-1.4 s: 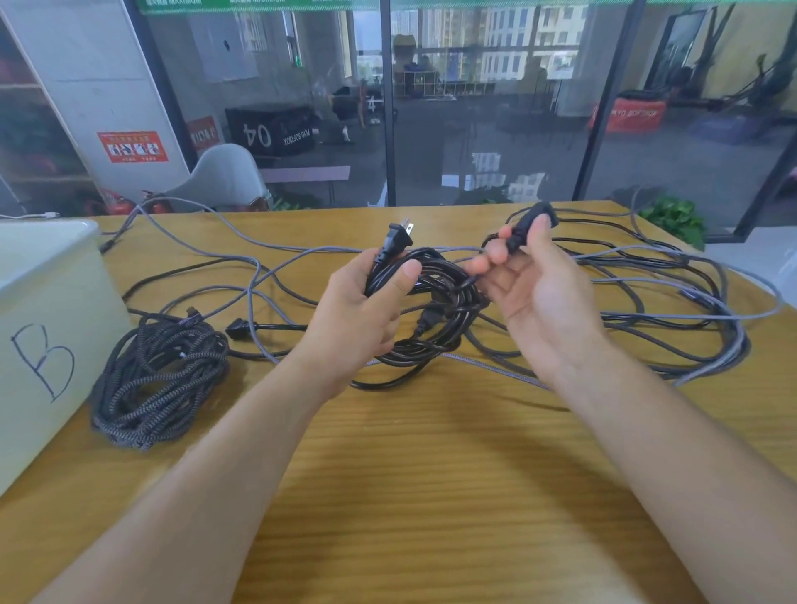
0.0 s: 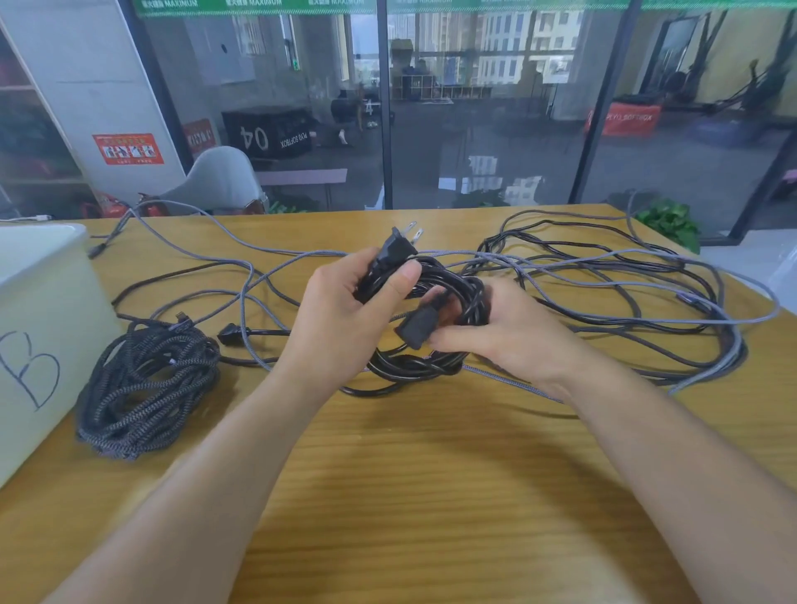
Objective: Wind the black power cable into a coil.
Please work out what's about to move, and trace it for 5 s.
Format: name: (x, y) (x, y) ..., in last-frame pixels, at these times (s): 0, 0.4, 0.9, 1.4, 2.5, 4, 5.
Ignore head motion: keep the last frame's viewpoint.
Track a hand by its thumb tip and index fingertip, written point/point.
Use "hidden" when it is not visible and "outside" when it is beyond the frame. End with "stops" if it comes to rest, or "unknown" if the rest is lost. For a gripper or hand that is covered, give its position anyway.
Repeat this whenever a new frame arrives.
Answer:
black power cable: (430, 318) (435, 313) (431, 315) (449, 297) (432, 328) (442, 316) (432, 318)
left hand: (414, 264)/(415, 294) (421, 273)/(434, 293) (379, 249)/(413, 319) (444, 316)/(460, 342) (442, 326)/(439, 276) (446, 326)/(453, 316) (432, 294)/(412, 274)
right hand: (428, 340)/(425, 321) (423, 314)/(429, 297) (478, 242)/(448, 267) (508, 225)/(474, 245) (460, 257)/(439, 289) (468, 257)/(447, 270) (464, 275)/(436, 289)

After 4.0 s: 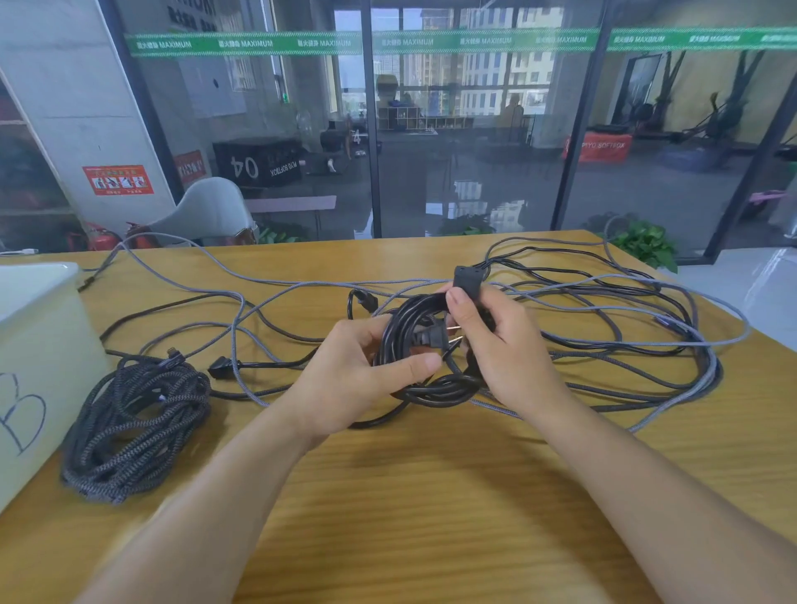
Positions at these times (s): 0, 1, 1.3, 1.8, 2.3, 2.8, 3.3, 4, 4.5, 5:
black power cable: (431, 346) (421, 348) (413, 352) (407, 347) (413, 354) (391, 332) (400, 346) (407, 358) (298, 441) (228, 500)
left hand: (435, 356)/(442, 346) (421, 325)/(401, 306) (412, 328)/(392, 300) (426, 345)/(410, 289) (416, 317)/(417, 302) (340, 261)/(342, 274) (375, 291)/(354, 279) (394, 309)/(404, 297) (265, 388)/(286, 380) (181, 493)/(168, 421)
right hand: (454, 289)/(435, 302) (451, 305)/(425, 319) (419, 316)/(418, 302) (439, 299)/(432, 320) (437, 290)/(445, 355) (432, 289)/(447, 345) (439, 289)/(437, 339) (437, 293)/(428, 343) (300, 371)/(292, 435) (233, 477)/(243, 413)

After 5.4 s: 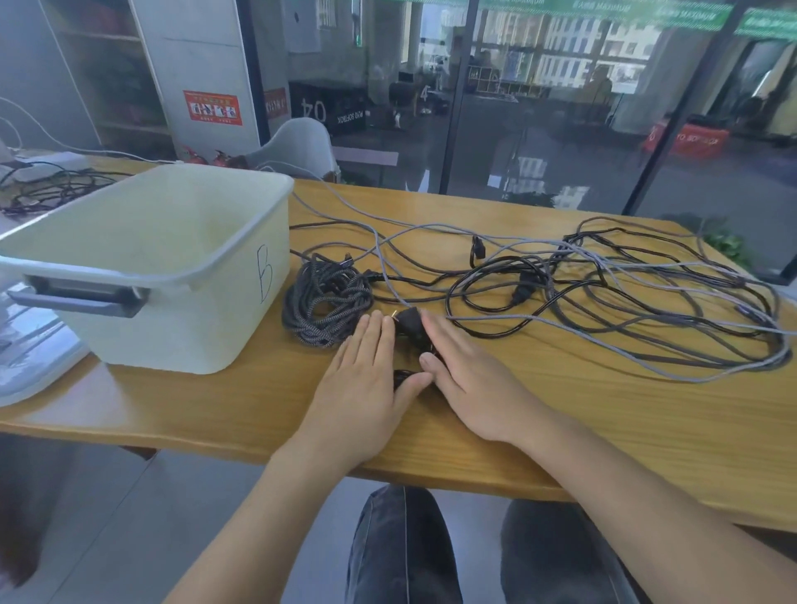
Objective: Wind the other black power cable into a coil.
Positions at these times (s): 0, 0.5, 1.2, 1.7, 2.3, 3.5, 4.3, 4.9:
black power cable: (406, 346) (410, 324) (399, 306) (376, 315) stops
black power cable: (610, 303) (610, 303) (610, 303) (623, 294) (615, 304) (629, 306) (627, 304) (622, 302)
left hand: (428, 371)/(390, 312) (411, 334)/(409, 300) (430, 308)/(415, 278) (484, 281)/(476, 258) (481, 277)/(478, 260) (486, 269)/(495, 252) (504, 272)/(511, 274) (503, 284)/(505, 292)
right hand: (424, 356)/(424, 309) (455, 326)/(440, 298) (511, 303)/(490, 283) (506, 311)/(489, 306) (531, 289)/(520, 261) (555, 284)/(543, 262) (551, 280)/(544, 287) (572, 270)/(572, 250)

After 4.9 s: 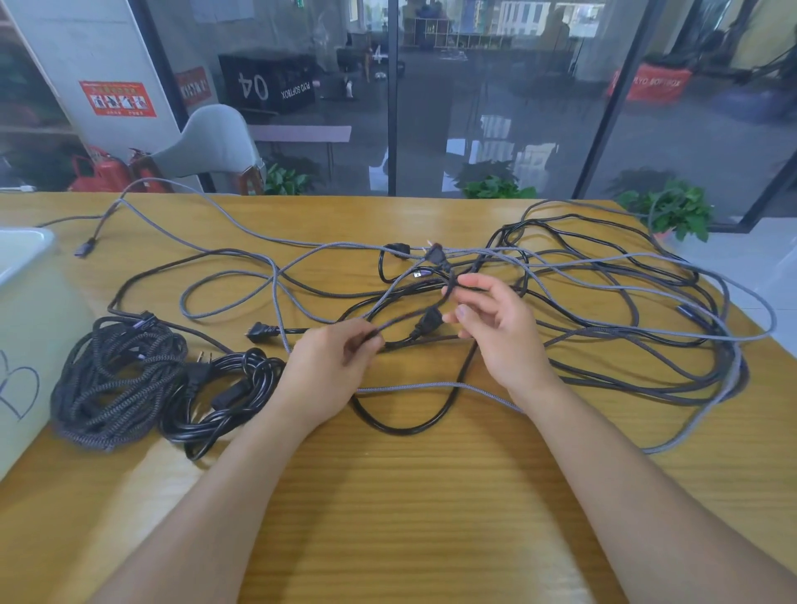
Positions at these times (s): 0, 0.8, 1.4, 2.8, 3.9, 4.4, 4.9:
black power cable: (542, 324) (525, 332) (534, 326) (492, 327) (491, 323) (496, 306) (499, 311)
left hand: (376, 338)/(380, 348) (345, 298)/(351, 304) (416, 338)/(419, 358) (309, 256)/(321, 308) (328, 268)/(326, 331) (333, 272)/(319, 330) (381, 301)/(417, 349)
right hand: (463, 310)/(460, 284) (413, 421)/(412, 405) (459, 288)/(440, 300) (395, 387)/(410, 411) (404, 388)/(406, 403) (428, 351)/(467, 349) (425, 315)/(402, 317)

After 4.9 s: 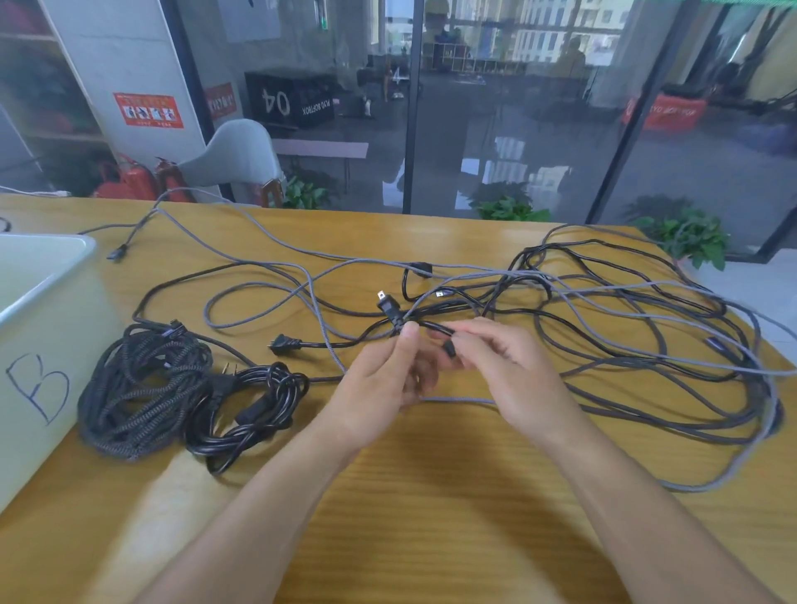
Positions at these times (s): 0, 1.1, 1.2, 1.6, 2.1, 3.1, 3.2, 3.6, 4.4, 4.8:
black power cable: (529, 336) (523, 348) (517, 346) (510, 353) (486, 355) (484, 344) (483, 347) (490, 368) (488, 342) (459, 348)
left hand: (413, 322)/(447, 372) (393, 309)/(448, 339) (386, 302)/(426, 347) (425, 350)/(396, 379) (397, 338)/(364, 362) (370, 307)/(388, 345) (363, 303)/(385, 347) (398, 312)/(395, 353) (447, 362)/(420, 403) (427, 320)/(416, 382)
right hand: (456, 338)/(433, 339) (408, 382)/(405, 372) (413, 396)/(401, 388) (405, 405)/(431, 406) (501, 351)/(529, 367) (440, 364)/(441, 378) (425, 385)/(415, 393) (401, 424)/(419, 454) (483, 290)/(505, 326) (438, 355)/(426, 338)

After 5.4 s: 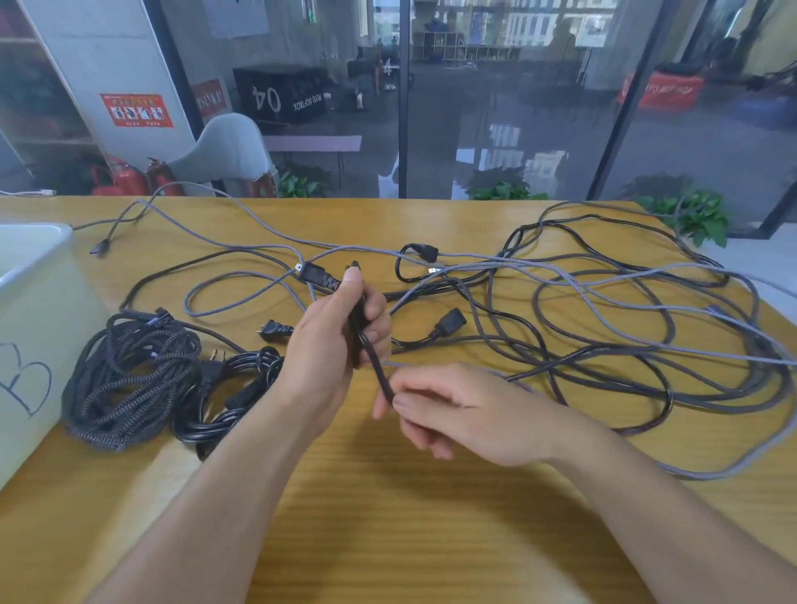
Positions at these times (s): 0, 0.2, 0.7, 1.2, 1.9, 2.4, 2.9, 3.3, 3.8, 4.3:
black power cable: (430, 342) (426, 341) (447, 345) (452, 328) (412, 337) (404, 321) (422, 323) (444, 333) (413, 318) (359, 309)
left hand: (358, 270)/(371, 321) (379, 272)/(386, 326) (417, 309)/(391, 363) (460, 333)/(424, 382) (386, 295)/(390, 342) (384, 278)/(390, 323) (379, 276)/(359, 340) (435, 312)/(415, 375) (424, 300)/(411, 359) (351, 260)/(370, 307)
right hand: (401, 396)/(392, 423) (399, 397)/(393, 427) (477, 342)/(512, 370) (482, 282)/(486, 312) (467, 335)/(464, 366) (389, 421)/(441, 468) (504, 330)/(517, 336) (474, 277)/(514, 308) (440, 325)/(433, 309) (407, 403)/(400, 433)

